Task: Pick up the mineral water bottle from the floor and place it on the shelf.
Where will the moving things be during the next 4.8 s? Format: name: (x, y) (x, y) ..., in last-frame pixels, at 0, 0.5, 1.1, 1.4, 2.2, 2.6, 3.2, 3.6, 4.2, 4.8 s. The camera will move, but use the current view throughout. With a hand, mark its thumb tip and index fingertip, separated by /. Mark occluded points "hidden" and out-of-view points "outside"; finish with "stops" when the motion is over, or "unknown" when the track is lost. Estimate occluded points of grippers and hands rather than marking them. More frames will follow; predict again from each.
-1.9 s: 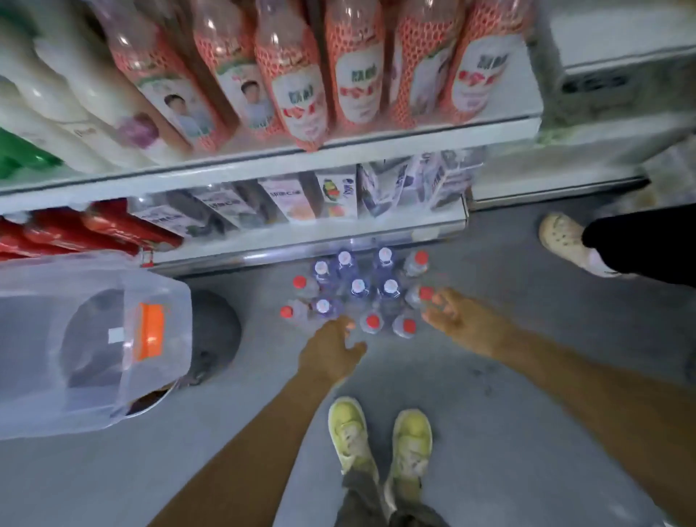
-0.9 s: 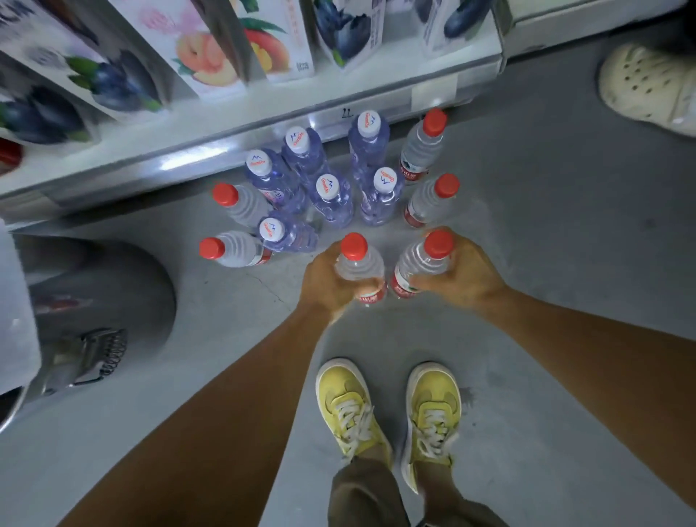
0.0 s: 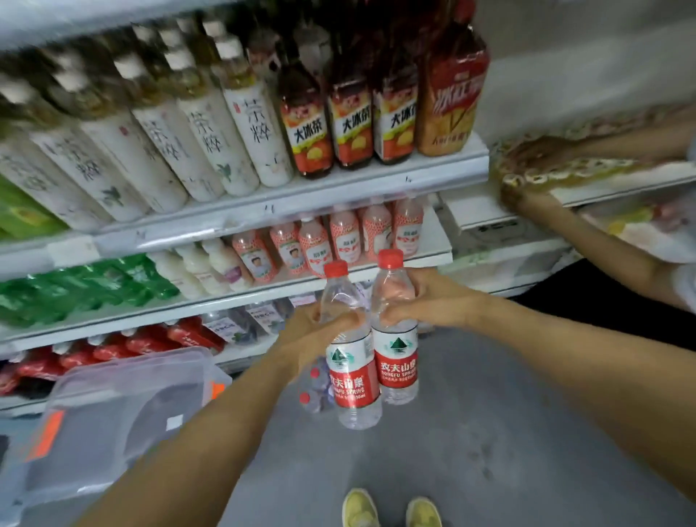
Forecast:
red-capped water bottle: (395, 329) (401, 75) hidden hidden hidden hidden hidden hidden hidden hidden
red-capped water bottle: (349, 348) (282, 142) hidden hidden hidden hidden hidden hidden hidden hidden
left hand: (368, 315)/(356, 309) outside/(296, 55) unknown
right hand: (382, 322)/(373, 298) (364, 38)/(348, 9) unknown

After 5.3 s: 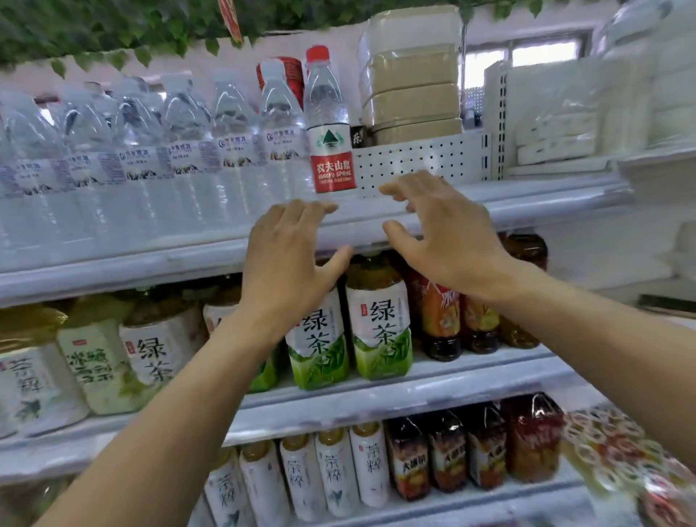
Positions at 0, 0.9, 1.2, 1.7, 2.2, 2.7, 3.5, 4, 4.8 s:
red-capped water bottle: hidden outside outside outside outside outside outside (621, 254) (400, 122)
red-capped water bottle: hidden outside outside outside outside outside outside (447, 331) (337, 190)
left hand: (350, 245)/(333, 204) outside outside outside outside outside (543, 506)/(558, 498) (466, 234)/(475, 257) (337, 101)/(345, 129)
right hand: (385, 220)/(382, 186) outside outside outside outside outside (603, 510)/(595, 500) (553, 184)/(534, 177) (379, 87)/(375, 84)

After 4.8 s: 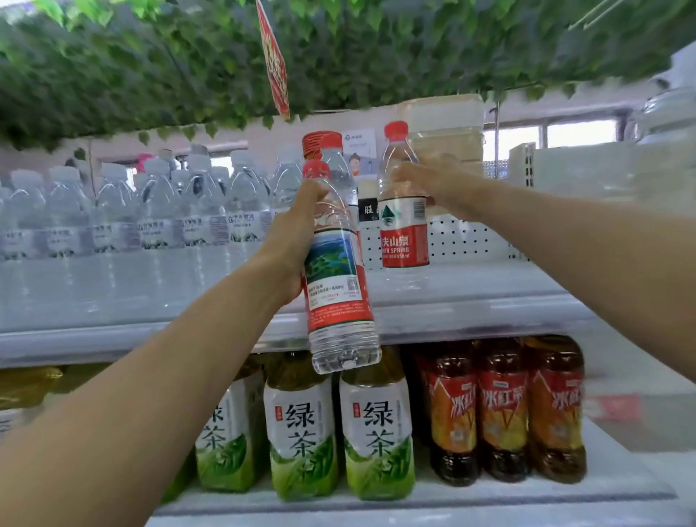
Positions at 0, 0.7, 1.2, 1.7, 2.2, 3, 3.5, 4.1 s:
red-capped water bottle: (402, 209) (392, 212) (377, 213) (386, 171) (386, 171) (386, 171) hidden hidden
red-capped water bottle: (335, 272) (333, 262) (328, 258) (341, 202) (362, 192) (387, 209) (377, 211) (375, 213)
left hand: (334, 189)/(344, 214) (330, 186)/(338, 205) (322, 183)/(328, 203) (329, 123)/(312, 160) (377, 119)/(346, 132) (356, 204)/(345, 152) (349, 213)/(344, 155) (368, 284)/(352, 230)
right hand: (385, 173)/(384, 169) (384, 260)/(387, 243) (373, 259)/(370, 241) (315, 240)/(345, 209) (344, 225)/(345, 217) (378, 249)/(385, 241) (366, 248)/(379, 236) (409, 277)/(421, 237)

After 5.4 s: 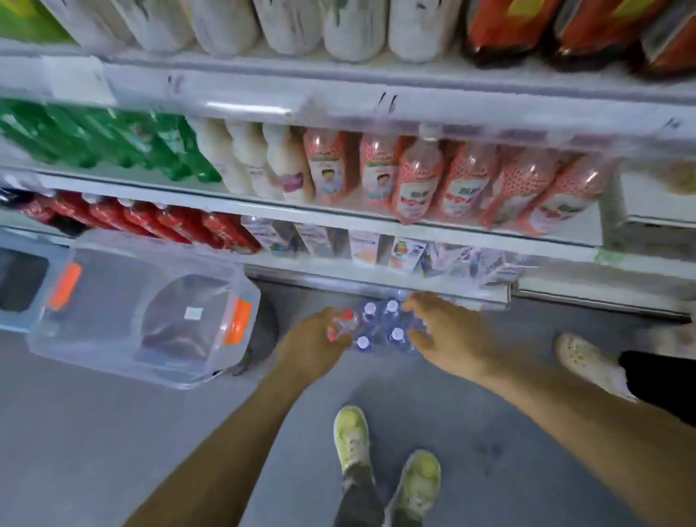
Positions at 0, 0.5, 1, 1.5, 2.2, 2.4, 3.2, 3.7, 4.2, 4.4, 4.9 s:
red-capped water bottle: (348, 319) (348, 319) (342, 321) (345, 316) (565, 334) hidden hidden hidden hidden hidden hidden
red-capped water bottle: (334, 332) (334, 332) (331, 337) (318, 331) (277, 374) hidden hidden hidden hidden hidden hidden
left hand: (360, 332)/(346, 328) (337, 347)/(324, 333) (335, 343)/(327, 331) (324, 333)/(312, 330) (312, 282)/(308, 219) unknown
right hand: (412, 323)/(402, 304) (361, 330)/(354, 314) (354, 312)/(344, 310) (354, 307)/(347, 297) (480, 225)/(559, 153) unknown

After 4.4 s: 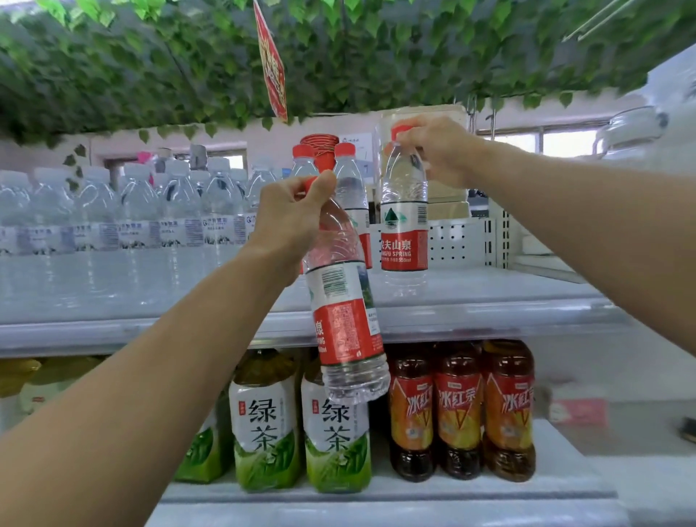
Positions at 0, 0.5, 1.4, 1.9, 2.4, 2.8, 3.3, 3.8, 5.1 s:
red-capped water bottle: (403, 214) (403, 219) (386, 220) (394, 191) (394, 191) (394, 191) hidden hidden hidden
red-capped water bottle: (344, 296) (352, 289) (343, 280) (354, 224) (417, 207) (411, 217) (395, 223) (392, 210) (392, 210)
left hand: (333, 173)/(339, 192) (340, 166)/(348, 187) (331, 161)/(335, 182) (351, 100)/(316, 114) (374, 164)/(360, 131) (365, 218)/(366, 166) (366, 219)/(360, 164) (365, 233)/(358, 184) outside
right hand: (395, 141)/(391, 137) (388, 266)/(392, 250) (380, 265)/(379, 246) (332, 242)/(347, 229) (387, 246)/(396, 228) (391, 275)/(398, 255) (381, 276)/(384, 258) (389, 263)/(406, 244) outside

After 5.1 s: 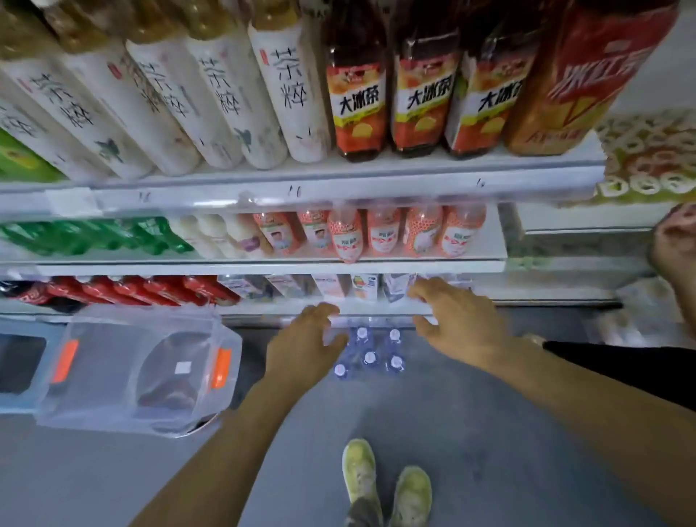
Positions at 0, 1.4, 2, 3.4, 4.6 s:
purple-tinted white-capped water bottle: (395, 363) (394, 379) (409, 365) hidden hidden
purple-tinted white-capped water bottle: (343, 371) (350, 382) (358, 369) hidden hidden
left hand: (343, 333)/(337, 310) (359, 391)/(346, 379) (365, 364)/(351, 339) unknown
right hand: (416, 312)/(410, 292) (389, 392)/(399, 374) (406, 366)/(413, 331) unknown

